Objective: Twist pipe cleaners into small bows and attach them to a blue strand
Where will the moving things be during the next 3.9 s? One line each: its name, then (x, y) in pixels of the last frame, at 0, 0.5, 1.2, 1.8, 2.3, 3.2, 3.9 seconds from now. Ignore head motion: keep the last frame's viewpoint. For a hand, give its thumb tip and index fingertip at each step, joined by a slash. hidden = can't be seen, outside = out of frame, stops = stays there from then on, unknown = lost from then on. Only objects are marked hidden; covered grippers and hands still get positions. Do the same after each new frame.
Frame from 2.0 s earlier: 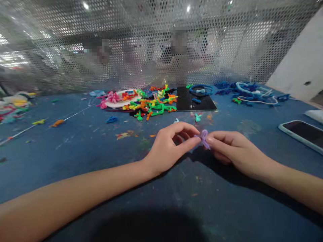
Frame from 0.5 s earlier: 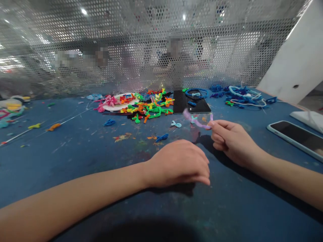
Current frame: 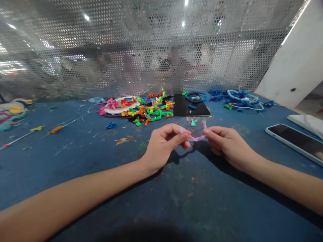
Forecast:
purple pipe cleaner bow: (196, 138) (207, 162) (195, 155) (191, 153) (193, 152) (197, 147) (197, 147)
left hand: (188, 133)/(186, 138) (203, 146)/(196, 151) (208, 151)/(195, 153) (204, 152)/(195, 153) (204, 152)/(202, 152) (205, 151)/(204, 145) (203, 152)/(200, 149)
right hand: (201, 131)/(205, 141) (211, 172)/(197, 174) (218, 118)/(217, 120) (221, 149)/(218, 140) (199, 157)/(203, 160) (204, 151)/(206, 156) (204, 152)/(205, 151)

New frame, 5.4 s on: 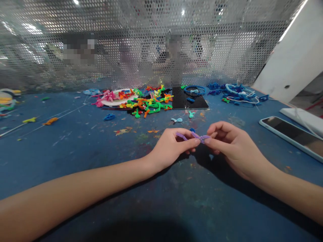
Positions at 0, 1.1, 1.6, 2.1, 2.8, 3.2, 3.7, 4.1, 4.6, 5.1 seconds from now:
purple pipe cleaner bow: (199, 138) (200, 141) (230, 183) (238, 218) (205, 140) (203, 140) (202, 144) (200, 144) (197, 137) (202, 146)
left hand: (204, 142)/(201, 145) (204, 144)/(203, 148) (224, 186)/(224, 186) (224, 211)/(228, 217) (198, 141)/(198, 143) (195, 140)/(196, 141) (202, 144)/(201, 146) (204, 146)/(202, 148) (205, 139)/(202, 143) (204, 149)/(205, 152)
right hand: (203, 140)/(207, 136) (205, 146)/(207, 155) (202, 152)/(201, 163) (205, 208)/(206, 198) (211, 137)/(211, 138) (207, 138)/(203, 139) (203, 149)/(202, 145) (201, 150)/(209, 150) (214, 150)/(201, 147) (208, 149)/(214, 162)

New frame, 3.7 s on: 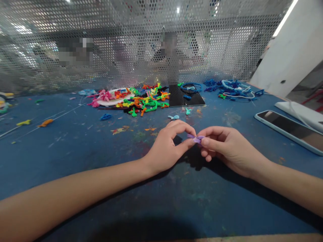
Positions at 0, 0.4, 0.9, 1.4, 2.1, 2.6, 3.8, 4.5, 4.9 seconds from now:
purple pipe cleaner bow: (197, 139) (195, 140) (192, 132) (197, 141) (205, 148) (183, 118) (195, 129) (197, 131) (198, 133)
left hand: (197, 140)/(196, 141) (199, 141)/(197, 143) (199, 134)/(197, 138) (199, 144)/(200, 147) (195, 149)/(200, 149) (182, 121)/(179, 126) (192, 132)/(191, 137) (195, 135)/(193, 139) (195, 136)/(193, 139)
right hand: (197, 144)/(197, 140) (196, 145)/(204, 145) (208, 145)/(196, 142) (202, 144)/(209, 156) (202, 140)/(212, 154) (235, 118)/(225, 118) (199, 139)/(211, 138) (197, 141)/(203, 132) (201, 142)/(204, 129)

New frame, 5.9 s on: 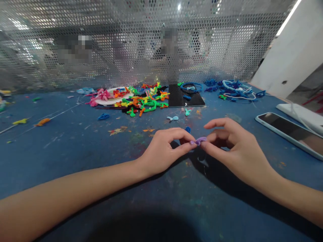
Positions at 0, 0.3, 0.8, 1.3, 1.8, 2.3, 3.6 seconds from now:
purple pipe cleaner bow: (199, 141) (196, 143) (196, 147) (197, 143) (196, 137) (200, 143) (201, 146)
right hand: (202, 142)/(204, 131) (198, 147)/(195, 138) (196, 146)/(194, 144) (199, 145)/(195, 143) (204, 157)/(200, 157) (197, 153)/(213, 142) (197, 152)/(207, 141)

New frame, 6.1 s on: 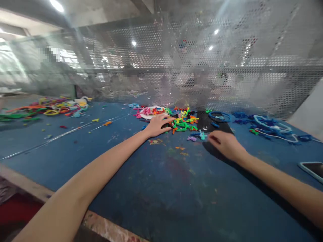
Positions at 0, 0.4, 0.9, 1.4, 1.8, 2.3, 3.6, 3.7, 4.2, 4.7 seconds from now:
bunch of green and orange pipe cleaner bows: (171, 121) (171, 121) (171, 121) (183, 123) (181, 113) (172, 82) (173, 121) stops
left hand: (170, 127)/(173, 118) (167, 129)/(168, 119) (172, 121)/(174, 124) (189, 127)/(187, 117) (182, 110)/(180, 111) (173, 86)/(175, 86) (181, 110)/(178, 109) (184, 114)/(181, 113) (185, 110)/(184, 110) (173, 95)/(174, 96)
right hand: (211, 139)/(210, 143) (202, 146)/(203, 150) (202, 145)/(202, 149) (202, 144)/(203, 148) (203, 141)/(204, 145) (204, 142)/(204, 146) stops

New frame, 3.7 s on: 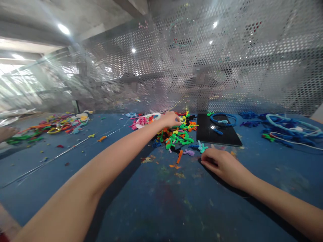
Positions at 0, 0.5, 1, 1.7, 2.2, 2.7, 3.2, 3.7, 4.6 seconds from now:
dark blue pipe cleaner bow: hidden hidden hidden (200, 190) (205, 189) (199, 181) (200, 182) (204, 186) (206, 200)
left hand: (181, 123)/(178, 122) (182, 118)/(181, 118) (165, 104)/(167, 105) (200, 185)/(205, 178) (203, 193)/(208, 188) (203, 189)/(200, 179) (205, 191)/(198, 183) (206, 193)/(200, 187) (196, 205)/(208, 215)
right hand: (204, 160)/(205, 166) (205, 160)/(205, 165) (205, 160)/(207, 166) (214, 166)/(217, 171) (208, 191)/(216, 194) (209, 195)/(204, 187) (205, 200)/(213, 197) (206, 199)/(213, 197) (202, 210)/(205, 196)

